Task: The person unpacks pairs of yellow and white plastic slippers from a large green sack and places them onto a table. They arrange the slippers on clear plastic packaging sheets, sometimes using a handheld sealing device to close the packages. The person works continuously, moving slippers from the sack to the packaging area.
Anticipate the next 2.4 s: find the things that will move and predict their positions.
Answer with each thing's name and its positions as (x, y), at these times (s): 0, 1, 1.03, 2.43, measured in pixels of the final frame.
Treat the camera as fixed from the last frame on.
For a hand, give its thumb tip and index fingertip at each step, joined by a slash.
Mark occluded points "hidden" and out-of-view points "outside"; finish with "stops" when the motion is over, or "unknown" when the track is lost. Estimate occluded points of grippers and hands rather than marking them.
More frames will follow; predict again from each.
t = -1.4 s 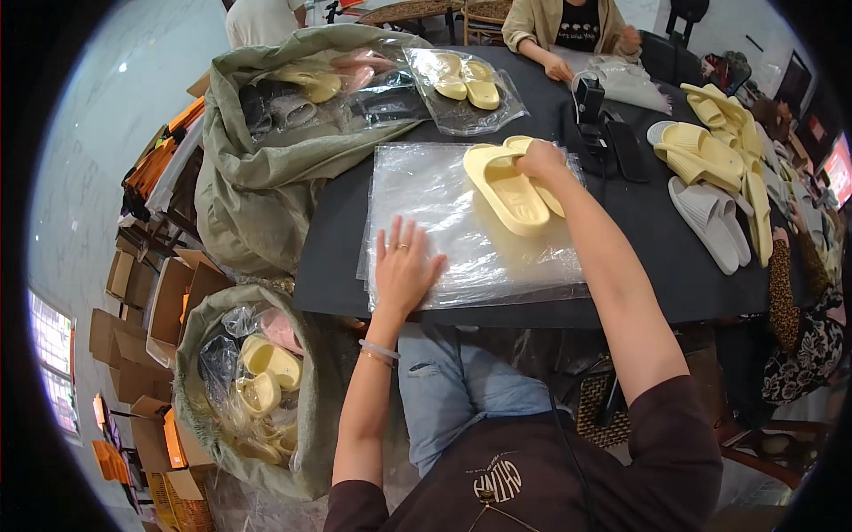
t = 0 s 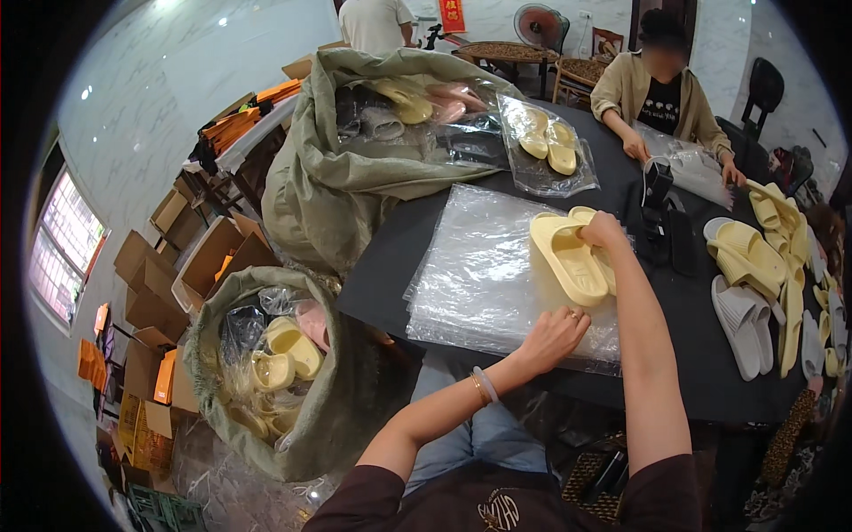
pair of yellow slippers: (575, 254) (576, 254) (574, 255) (558, 278)
left hand: (574, 331)/(579, 318) (572, 358)/(570, 353) (568, 355)/(566, 349) (484, 289)/(469, 259)
right hand: (583, 235)/(591, 227) (578, 235)/(594, 230) (579, 235)/(594, 230) (560, 269)/(563, 259)

